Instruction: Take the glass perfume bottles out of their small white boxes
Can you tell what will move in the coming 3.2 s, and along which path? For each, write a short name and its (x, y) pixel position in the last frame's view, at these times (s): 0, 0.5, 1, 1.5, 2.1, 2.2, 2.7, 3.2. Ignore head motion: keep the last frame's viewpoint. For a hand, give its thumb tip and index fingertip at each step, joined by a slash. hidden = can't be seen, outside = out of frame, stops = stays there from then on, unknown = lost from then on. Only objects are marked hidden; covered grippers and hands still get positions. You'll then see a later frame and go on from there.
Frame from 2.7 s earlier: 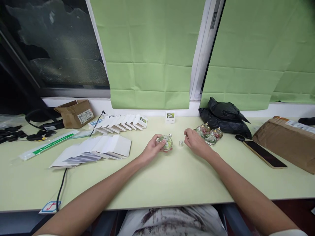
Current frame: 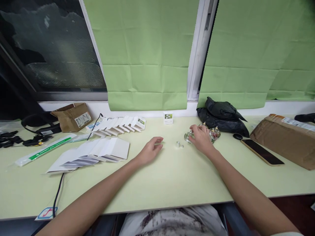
small clear bottle cap: (179, 145) (179, 145) (179, 143) (186, 142) (185, 139) stops
right hand: (191, 135)/(191, 130) (193, 136)/(193, 130) (179, 143)/(175, 140) (189, 143)/(185, 143) (188, 141)/(192, 146) (187, 142)/(191, 146) (191, 144)/(192, 147) (197, 145)/(198, 150)

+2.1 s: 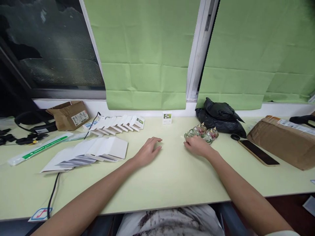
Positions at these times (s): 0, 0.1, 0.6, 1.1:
right hand: (186, 141)/(190, 146) (186, 142)/(189, 146) (189, 144)/(190, 148) (195, 145)/(195, 150)

